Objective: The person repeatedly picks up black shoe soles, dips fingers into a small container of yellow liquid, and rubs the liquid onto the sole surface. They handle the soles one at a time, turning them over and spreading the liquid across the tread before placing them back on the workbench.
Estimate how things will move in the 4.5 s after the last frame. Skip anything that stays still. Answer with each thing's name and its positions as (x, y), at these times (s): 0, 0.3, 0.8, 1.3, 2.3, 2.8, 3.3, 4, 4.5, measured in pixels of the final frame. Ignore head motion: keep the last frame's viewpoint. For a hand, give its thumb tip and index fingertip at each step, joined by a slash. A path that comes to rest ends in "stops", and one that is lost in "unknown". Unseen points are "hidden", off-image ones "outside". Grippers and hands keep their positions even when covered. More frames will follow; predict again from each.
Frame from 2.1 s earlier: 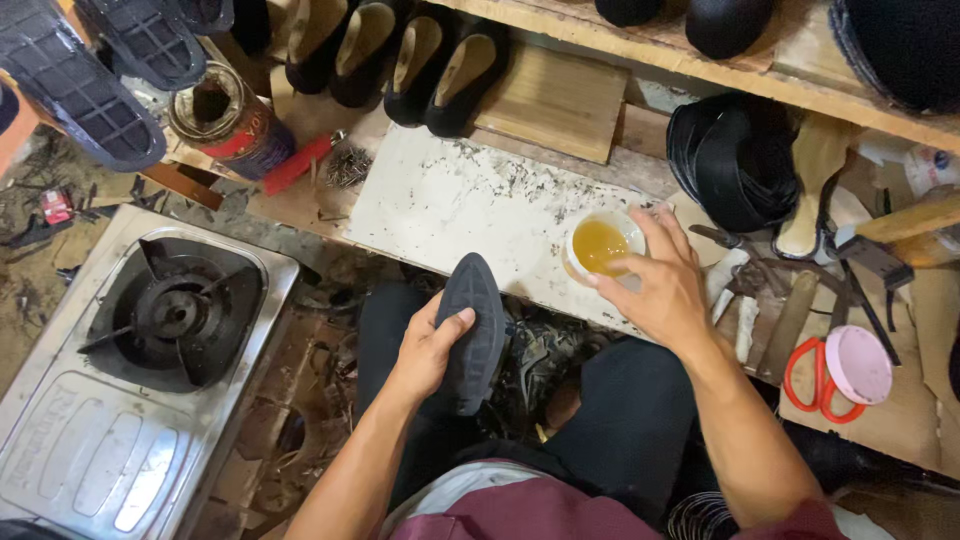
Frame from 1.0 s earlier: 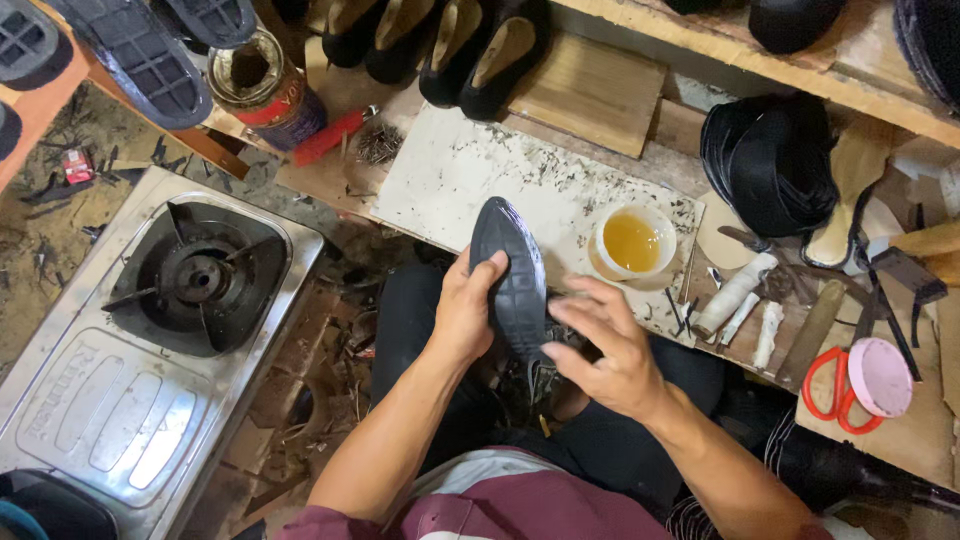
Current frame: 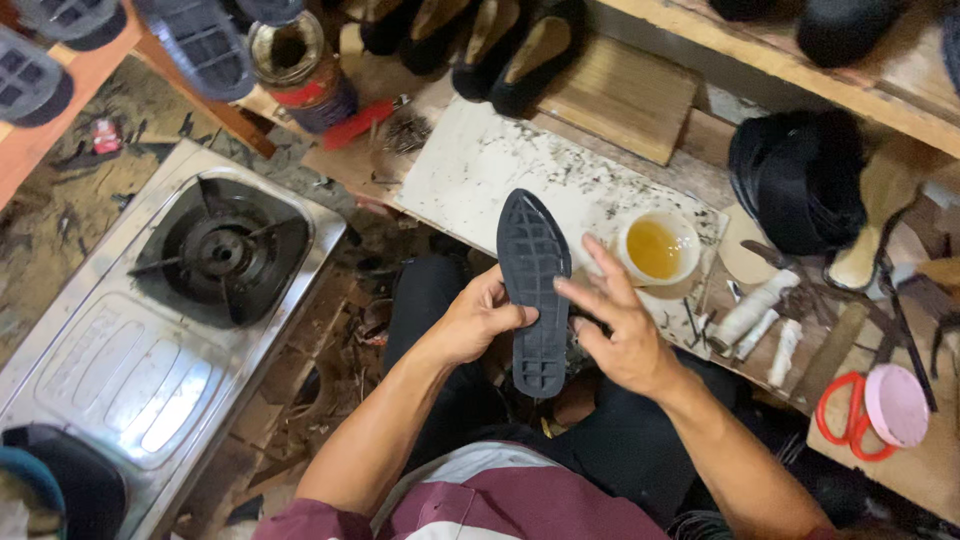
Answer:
black rubber shoe sole: (534, 291) (502, 252) (456, 284) (440, 274) (407, 267) (496, 306) (511, 277) (539, 344) (560, 358)
left hand: (533, 314)/(548, 274) (513, 257)/(513, 237) (462, 297)/(470, 270) (451, 294)/(455, 252) (393, 284)/(423, 259) (520, 338)/(527, 268) (520, 296)/(521, 247) (535, 350)/(546, 313) (556, 360)/(578, 319)
right hand: (580, 323)/(556, 288) (531, 296)/(534, 258) (481, 286)/(464, 261) (474, 277)/(456, 239) unknown

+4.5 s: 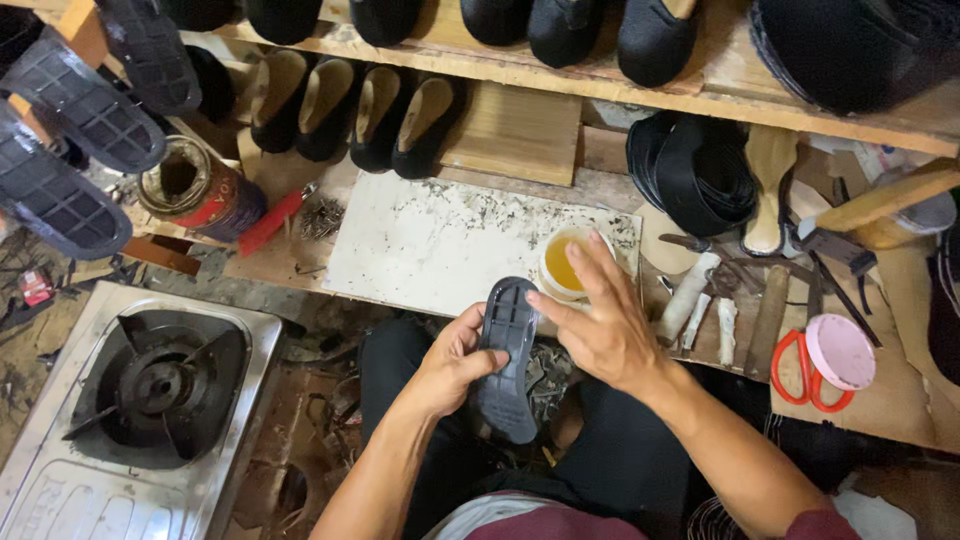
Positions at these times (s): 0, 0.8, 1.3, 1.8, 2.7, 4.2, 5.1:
black rubber shoe sole: (507, 357) (483, 335) (469, 336) (498, 353) (493, 319) (490, 285) (440, 360)
left hand: (503, 359)/(515, 313) (482, 332)/(486, 304) (473, 361)/(473, 314) (497, 380)/(511, 331) (490, 336)/(488, 287) (494, 344)/(486, 284) (367, 323)/(453, 283)
right hand: (561, 321)/(527, 302) (551, 341)/(528, 339) (578, 301)/(588, 275) (551, 345)/(516, 329) (554, 340)/(520, 332) (550, 317)/(549, 250) (574, 276)/(590, 255)

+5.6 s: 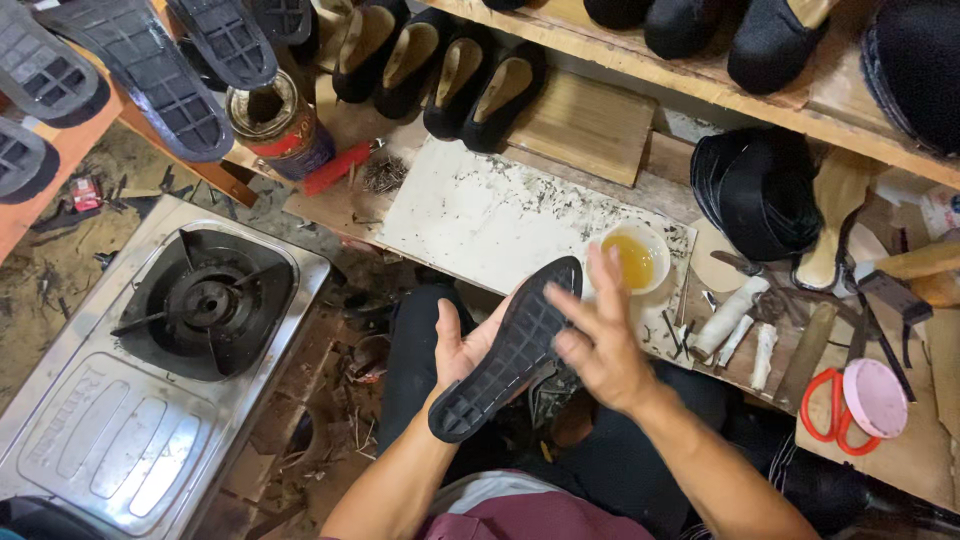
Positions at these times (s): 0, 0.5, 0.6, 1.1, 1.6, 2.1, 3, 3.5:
black rubber shoe sole: (510, 348) (507, 343) (500, 343) (518, 334) (519, 302) (523, 343) (499, 308) (515, 315)
left hand: (431, 298)/(539, 280) (439, 292)/(535, 276) (430, 295)/(527, 274) (444, 282)/(545, 270) (446, 261)/(538, 245) (454, 288)/(553, 280) (442, 269)/(498, 240) (496, 344)/(508, 294)
right hand: (560, 342)/(547, 303) (544, 363)/(546, 337) (592, 311)/(600, 289) (568, 335)/(562, 295) (488, 404)/(485, 357) (556, 329)/(557, 302) (546, 360)/(541, 321) (566, 345)/(567, 299)

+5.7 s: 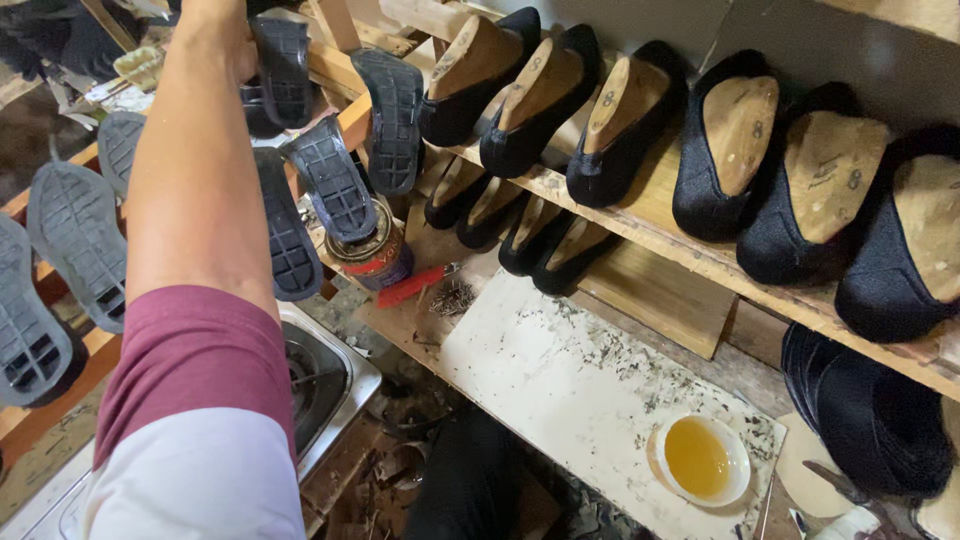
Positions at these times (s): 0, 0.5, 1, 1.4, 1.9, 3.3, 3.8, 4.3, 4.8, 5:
black rubber shoe sole: (282, 69) (285, 88) stops
stack of black shoe soles: hidden hidden hidden hidden outside hidden outside outside (490, 442) (495, 433)

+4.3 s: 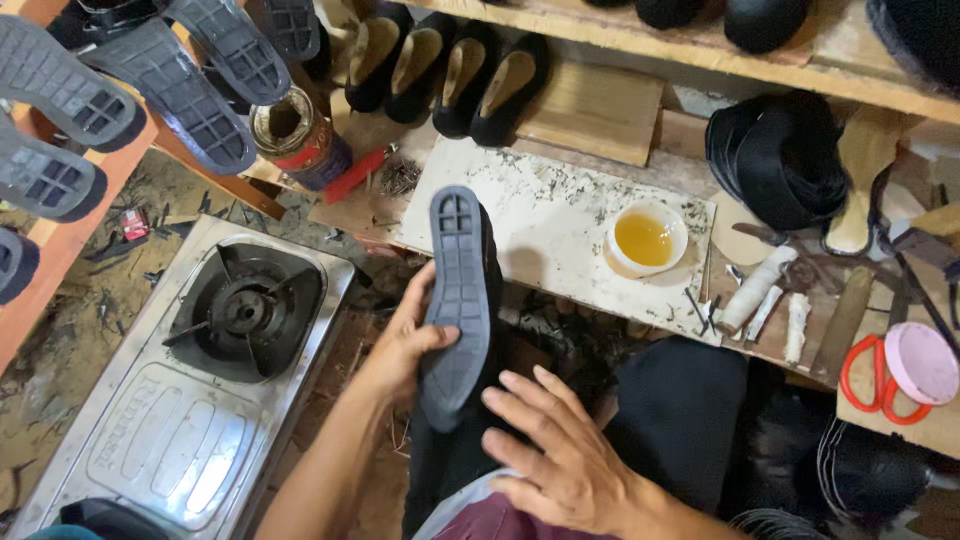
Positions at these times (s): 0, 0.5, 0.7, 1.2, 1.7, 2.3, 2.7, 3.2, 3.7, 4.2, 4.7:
stack of black shoe soles: (459, 307) (470, 204) (474, 210) (479, 193) (464, 221) stops
black rubber shoe sole: hidden hidden hidden (477, 185) (462, 176) (563, 313) (539, 340) (539, 326) (553, 325) (562, 317) (550, 289)
left hand: (453, 331)/(448, 256) (485, 186)/(497, 162) (464, 199)/(460, 178) (455, 255)/(438, 218) (434, 227)/(416, 187) (562, 336)/(570, 304) (544, 320)/(553, 307) (540, 310)/(553, 285) (557, 315)/(573, 284) (563, 311)/(578, 277) (549, 274)/(558, 249)
right hand: (498, 489)/(489, 437) (579, 450)/(586, 386) (600, 437)/(611, 381) (578, 400)/(576, 351) (584, 395)/(582, 346) (592, 309)/(618, 252) (622, 253)/(648, 215) (624, 269)/(645, 214) (647, 290)/(637, 272) (632, 297)/(609, 279) (605, 314)/(580, 304)

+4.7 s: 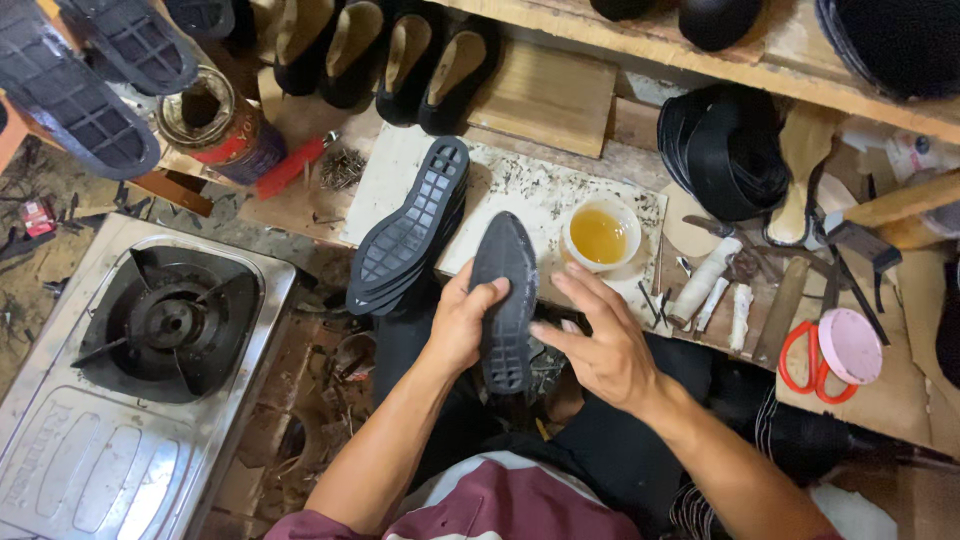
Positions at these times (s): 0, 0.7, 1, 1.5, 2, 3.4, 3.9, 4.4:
black rubber shoe sole: (504, 300) (513, 290) (528, 286) (513, 271) (515, 289) (513, 239) (544, 355) (530, 311)
left hand: (503, 285)/(511, 258) (508, 322)/(521, 280) (519, 332)/(539, 276) (506, 307)/(521, 265) (508, 325)/(525, 283) (540, 292)/(524, 233) (489, 331)/(538, 319) (518, 334)/(533, 292)
right hand: (560, 327)/(534, 320) (602, 273)/(615, 266) (569, 323)/(559, 274) (574, 320)/(546, 320) (582, 290)/(597, 251) (567, 308)/(578, 264) (618, 298)/(616, 220) (577, 297)/(594, 249)

